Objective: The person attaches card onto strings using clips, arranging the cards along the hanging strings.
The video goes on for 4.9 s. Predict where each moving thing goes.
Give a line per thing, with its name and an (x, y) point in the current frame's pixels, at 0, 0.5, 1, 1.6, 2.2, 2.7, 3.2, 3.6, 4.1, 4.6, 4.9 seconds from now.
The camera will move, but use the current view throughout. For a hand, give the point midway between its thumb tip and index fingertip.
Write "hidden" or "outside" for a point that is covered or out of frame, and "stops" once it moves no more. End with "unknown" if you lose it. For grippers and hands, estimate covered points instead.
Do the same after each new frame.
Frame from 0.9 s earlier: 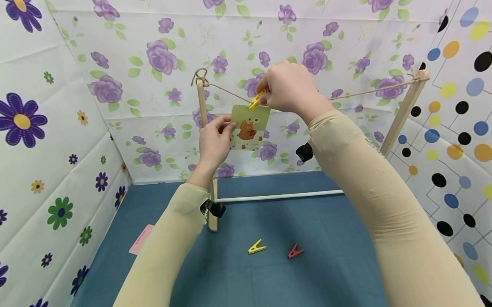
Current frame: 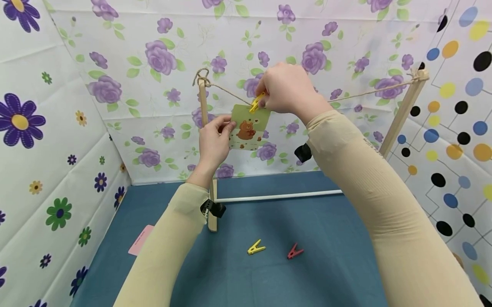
left hand: (234, 122) (233, 124) (234, 125) (233, 124) (232, 120) (233, 122) (231, 124) (230, 127) (232, 131) (231, 135) (230, 138)
right hand: (255, 102) (247, 100) (246, 85) (251, 87) (251, 87) (251, 90) (246, 95) (245, 104) (245, 120) (248, 132) (249, 139)

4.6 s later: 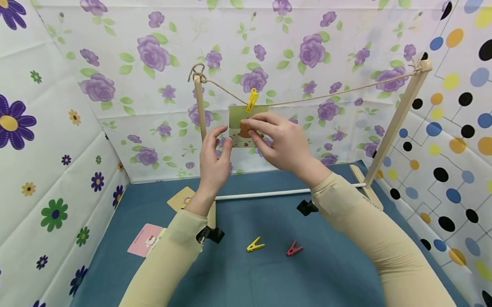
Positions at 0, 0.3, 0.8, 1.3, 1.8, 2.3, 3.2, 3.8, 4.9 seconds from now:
left hand: (227, 132) (226, 136) (227, 150) (227, 170) (240, 187) (239, 196) (210, 211) (166, 219) (159, 232)
right hand: (243, 129) (245, 136) (248, 156) (256, 177) (259, 199) (258, 222) (278, 235) (284, 239) (288, 245)

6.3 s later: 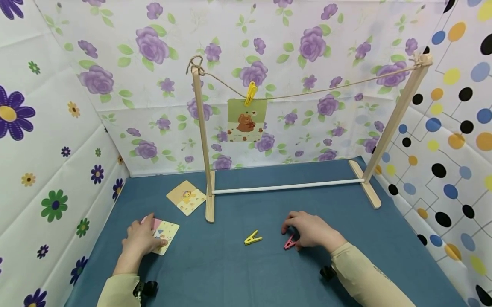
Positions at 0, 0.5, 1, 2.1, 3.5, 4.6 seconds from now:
pink cartoon cat card: (161, 234) (161, 234) (162, 234) (159, 231) (156, 222) (162, 215)
left hand: (159, 225) (158, 225) (158, 224) (153, 224) (139, 215) (154, 219)

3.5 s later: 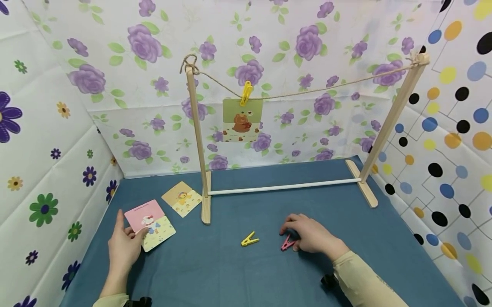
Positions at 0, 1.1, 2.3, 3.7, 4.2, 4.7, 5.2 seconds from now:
pink cartoon cat card: (150, 225) (156, 218) (168, 210) (194, 206) (209, 203) (221, 199) (233, 195)
red clothespin: (288, 243) (287, 240) (290, 213) (295, 195) (297, 189) (300, 186) (304, 184)
left hand: (133, 217) (149, 221) (158, 214) (182, 208) (198, 205) (210, 200) (221, 198)
right hand: (283, 238) (284, 235) (288, 213) (295, 195) (297, 189) (300, 185) (305, 184)

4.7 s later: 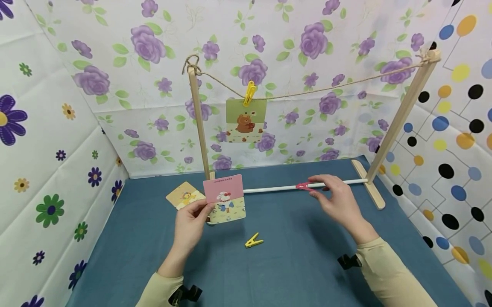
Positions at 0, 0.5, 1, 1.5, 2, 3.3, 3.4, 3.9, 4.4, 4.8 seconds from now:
pink cartoon cat card: (224, 200) (237, 196) (246, 195) (260, 182) (269, 167) (281, 143) (283, 141) (288, 131) (294, 125) (296, 124)
red clothespin: (304, 187) (309, 186) (313, 183) (314, 169) (319, 153) (329, 120) (327, 117) (321, 97) (315, 88) (310, 87)
left hand: (213, 201) (225, 199) (233, 197) (246, 183) (256, 169) (267, 146) (269, 144) (274, 134) (279, 129) (281, 127)
right hand: (305, 186) (309, 185) (314, 182) (316, 169) (321, 151) (331, 120) (330, 117) (323, 97) (317, 86) (313, 83)

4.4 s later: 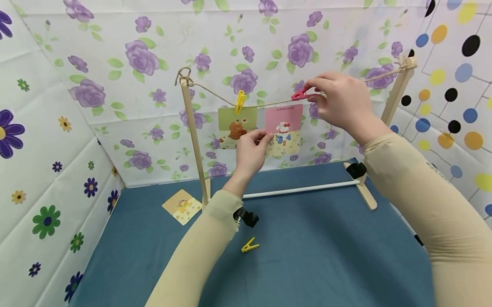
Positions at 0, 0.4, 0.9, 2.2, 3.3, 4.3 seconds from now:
red clothespin: (301, 95) (297, 94) (295, 95) (293, 96) (291, 102) (292, 103)
right hand: (303, 93) (299, 90) (298, 90) (296, 90) (291, 99) (291, 100)

